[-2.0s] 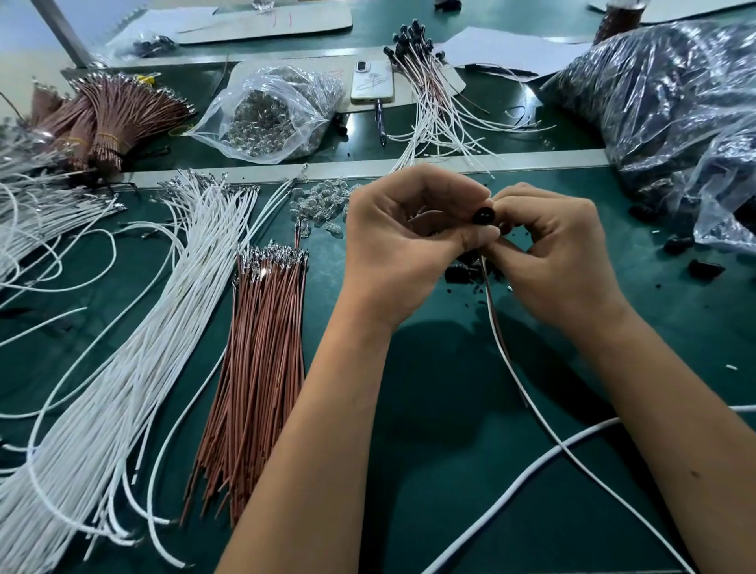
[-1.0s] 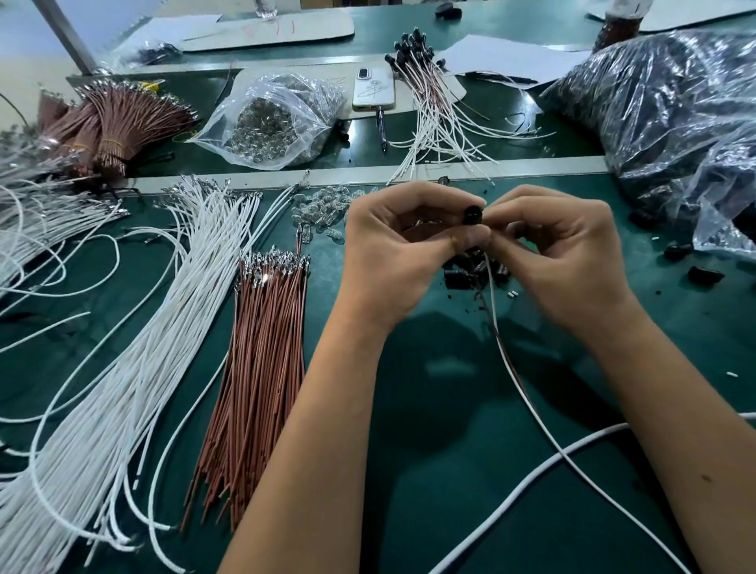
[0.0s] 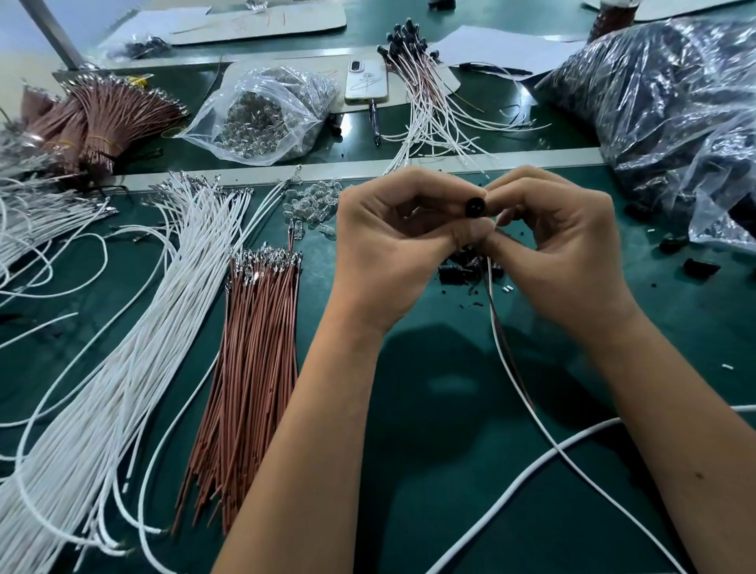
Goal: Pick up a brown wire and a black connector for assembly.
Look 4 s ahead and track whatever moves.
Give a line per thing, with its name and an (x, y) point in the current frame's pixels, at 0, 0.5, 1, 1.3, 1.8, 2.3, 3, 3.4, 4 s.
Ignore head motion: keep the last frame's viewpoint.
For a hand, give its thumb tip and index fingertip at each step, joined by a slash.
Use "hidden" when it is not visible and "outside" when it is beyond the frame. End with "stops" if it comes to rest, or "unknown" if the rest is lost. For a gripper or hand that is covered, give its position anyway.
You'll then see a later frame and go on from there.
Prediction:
black connector with white and brown wires: (475, 208) (477, 218) (479, 219) (457, 192) (472, 222) (471, 230) (467, 229) (474, 216) (482, 213)
left hand: (482, 236)/(473, 190) (490, 233)/(476, 202) (492, 238)/(480, 207) (470, 219)/(460, 203) (477, 251)/(447, 221) (465, 249)/(445, 226) (450, 246)/(442, 226) (458, 233)/(467, 219) (468, 233)/(457, 247)
right hand: (462, 227)/(471, 213) (467, 231)/(468, 223) (468, 238)/(467, 230) (463, 241)/(470, 237) (462, 240)/(463, 233) (456, 243)/(462, 221) (456, 235)/(463, 219) (459, 226)/(467, 199) (464, 221)/(475, 209)

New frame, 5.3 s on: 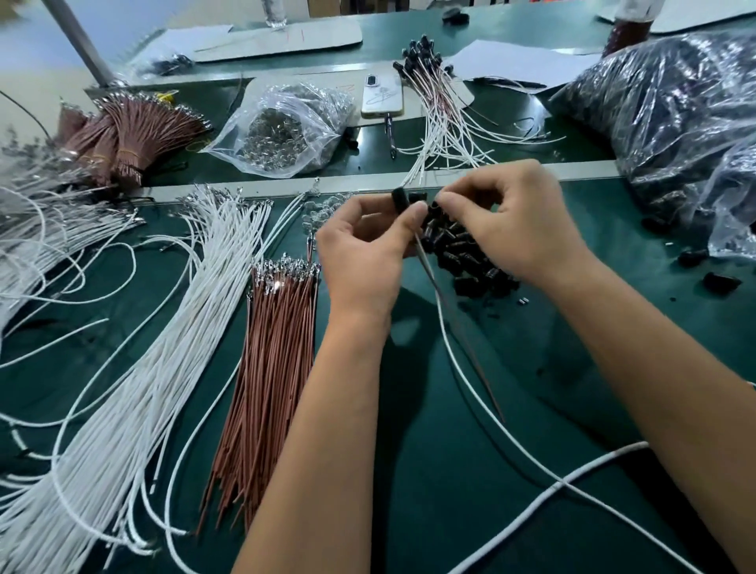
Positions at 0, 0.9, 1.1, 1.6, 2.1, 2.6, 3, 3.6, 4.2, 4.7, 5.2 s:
black connector with white and brown wires: (400, 200) (424, 204) (446, 212) (458, 223) (460, 233) (466, 242) (462, 248) (468, 236) (470, 242) (472, 226) (477, 229)
small clear bulb: hidden (438, 196) (476, 202) (471, 217) (473, 231) (472, 236) (471, 240) hidden hidden hidden hidden
left hand: (422, 214)/(405, 214) (437, 223)/(429, 200) (463, 231)/(457, 205) (473, 241)/(466, 218) (465, 254)/(460, 229) (462, 259)/(461, 236) (462, 264)/(458, 241) (469, 252)/(464, 227) (469, 258)/(461, 241) (474, 247)/(468, 227) (476, 247)/(467, 221)
right hand: (440, 196)/(438, 201) (440, 189)/(443, 197) (487, 187)/(479, 198) (480, 215)/(481, 211) (478, 230)/(478, 227) (480, 243)/(482, 239) (474, 249)/(478, 246) (483, 222)/(481, 235) (482, 228)/(478, 238) (486, 208)/(472, 223) (489, 208)/(496, 229)

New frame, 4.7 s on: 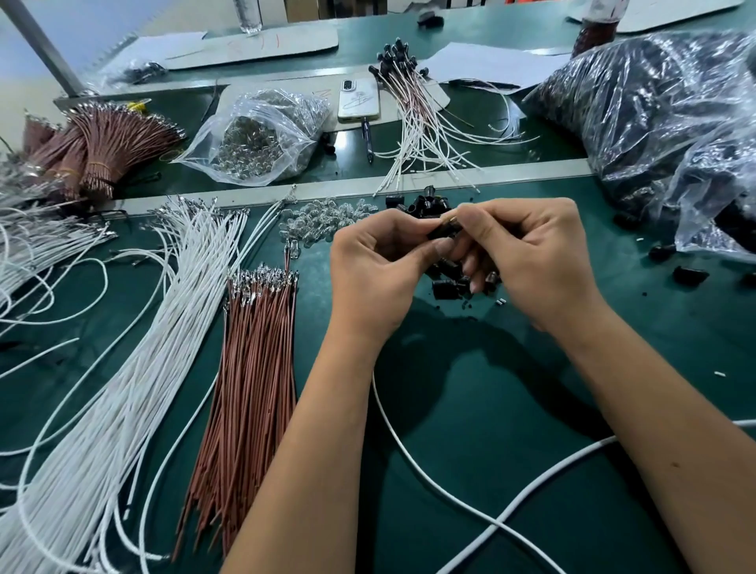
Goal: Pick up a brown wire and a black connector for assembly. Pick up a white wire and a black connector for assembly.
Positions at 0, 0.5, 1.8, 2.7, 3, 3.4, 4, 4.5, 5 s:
black connector with white and brown wires: (445, 230) (450, 233) (478, 92) (393, 22) hidden hidden hidden hidden hidden
left hand: (449, 251)/(441, 231) (451, 251)/(441, 225) (440, 175)/(447, 189) (465, 113)/(452, 121) (454, 128)/(444, 137) (410, 183)/(407, 188) (387, 249)/(384, 243) (231, 230)/(236, 239) (263, 225)/(269, 223)
right hand: (459, 212)/(446, 227) (461, 212)/(468, 233) (442, 118)/(433, 159) (401, 46)/(411, 61) (423, 64)/(421, 75) (392, 141)/(392, 147) (417, 244)/(412, 240) (263, 291)/(301, 301) (277, 243)/(294, 260)

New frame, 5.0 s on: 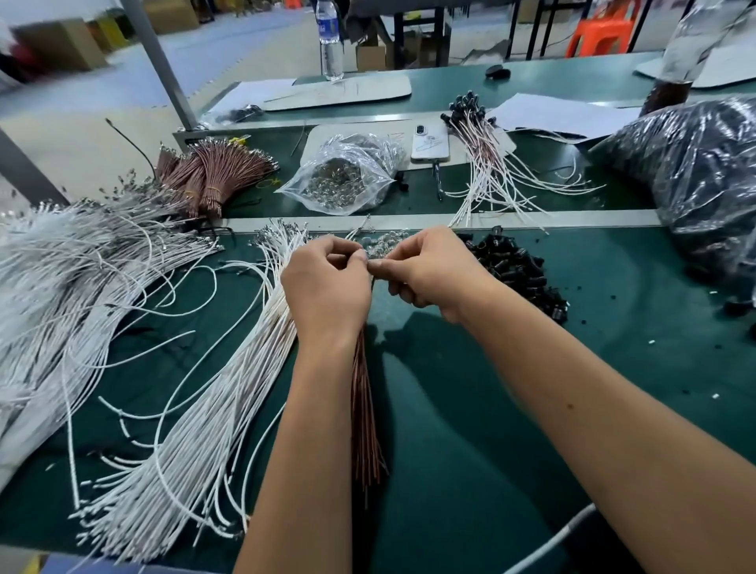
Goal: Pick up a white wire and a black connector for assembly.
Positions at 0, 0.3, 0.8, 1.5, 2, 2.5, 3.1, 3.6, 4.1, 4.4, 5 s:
brown wire: (371, 288) (405, 269) (533, 212) (584, 237) (631, 225) (634, 221) (571, 210) (499, 301) (515, 347) (508, 345) (519, 348)
black connector: hidden hidden hidden hidden (516, 263) (541, 272) (532, 263) (491, 233) (509, 241) stops
left hand: (358, 250)/(364, 249) (406, 247)/(404, 251) (537, 252)/(536, 247) (507, 278)/(505, 264) (514, 274)/(510, 264) (539, 284)/(532, 275) (537, 276)/(521, 264) (498, 244)/(490, 231) (516, 253)/(505, 241) (520, 257)/(511, 243) (513, 254)/(506, 241)
right hand: (366, 266)/(380, 282) (426, 202)/(432, 218) (564, 186)/(553, 218) (570, 241)/(574, 239) (578, 237)/(582, 235) (547, 251)/(558, 256) (544, 252)/(523, 252) (499, 332)/(512, 340) (499, 320)/(506, 331) (505, 285)/(503, 299) (512, 283)/(507, 295)

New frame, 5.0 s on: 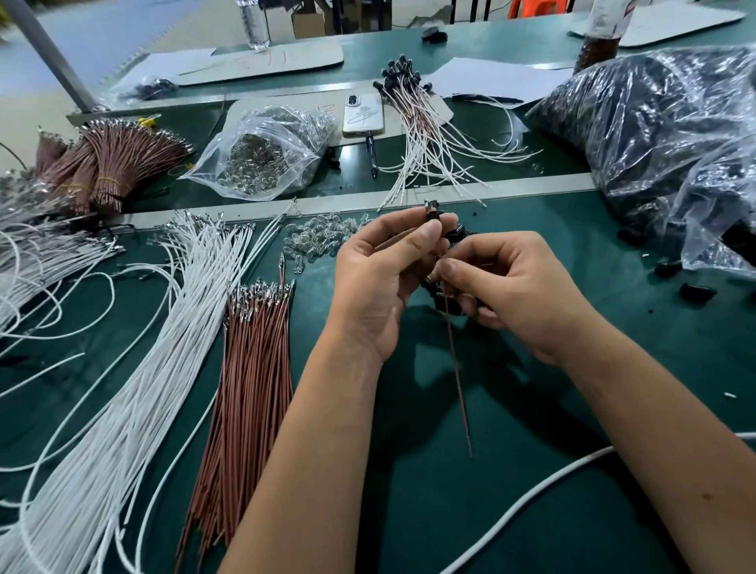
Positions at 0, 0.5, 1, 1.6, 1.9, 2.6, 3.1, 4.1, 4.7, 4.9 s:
brown wire: (451, 337) (454, 334) (459, 331) (466, 328) (470, 333) (482, 337) (493, 338) (493, 345) (488, 344) (478, 337)
left hand: (437, 233)/(430, 219) (424, 236)/(433, 219) (430, 231)/(440, 219) (425, 232)/(441, 215) (429, 230)/(440, 216) (436, 235)/(445, 216) (441, 236)/(446, 209) (426, 226)/(437, 212) stops
right hand: (440, 266)/(437, 280) (440, 263)/(442, 278) (445, 264)/(446, 284) (446, 263)/(441, 282) (442, 265)/(441, 285) (440, 257)/(441, 277) (444, 249)/(444, 261) (444, 256)/(447, 275) (443, 256)/(445, 274) (442, 255)/(443, 270)

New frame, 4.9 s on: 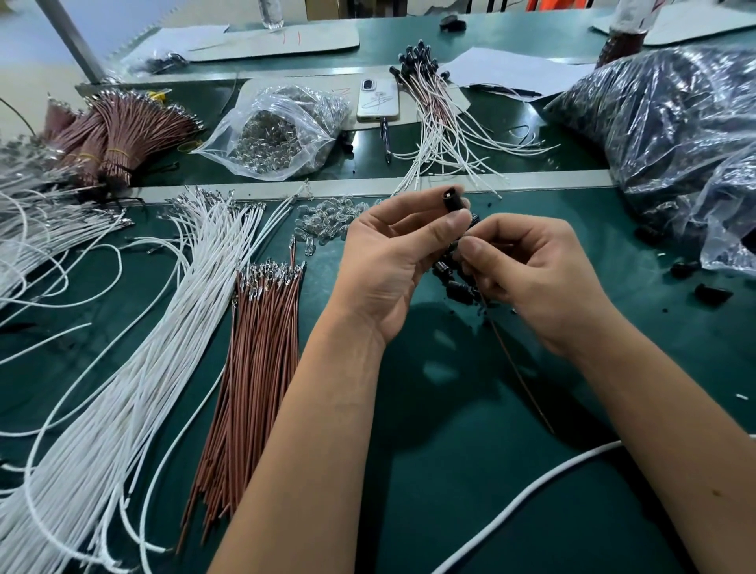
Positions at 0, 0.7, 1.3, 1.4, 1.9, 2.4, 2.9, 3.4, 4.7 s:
brown wire: (493, 325) (499, 334) (535, 366) (536, 365) (539, 358) (539, 361) (532, 351) (534, 349) (540, 354)
black connector: (454, 200) (471, 205) (453, 201) (447, 204) (450, 202) (463, 205) (460, 201) stops
left hand: (464, 229)/(462, 200) (481, 236)/(482, 200) (439, 212)/(454, 207) (432, 204)/(451, 205) (444, 210)/(462, 205) (459, 216)/(472, 207) (456, 220)/(467, 201) stops
right hand: (460, 241)/(460, 256) (465, 229)/(465, 244) (467, 240)/(471, 267) (467, 241)/(472, 267) (467, 239)/(472, 266) (475, 231)/(477, 258) (472, 231)/(477, 257) (471, 239)/(476, 262) (467, 245)/(467, 259)

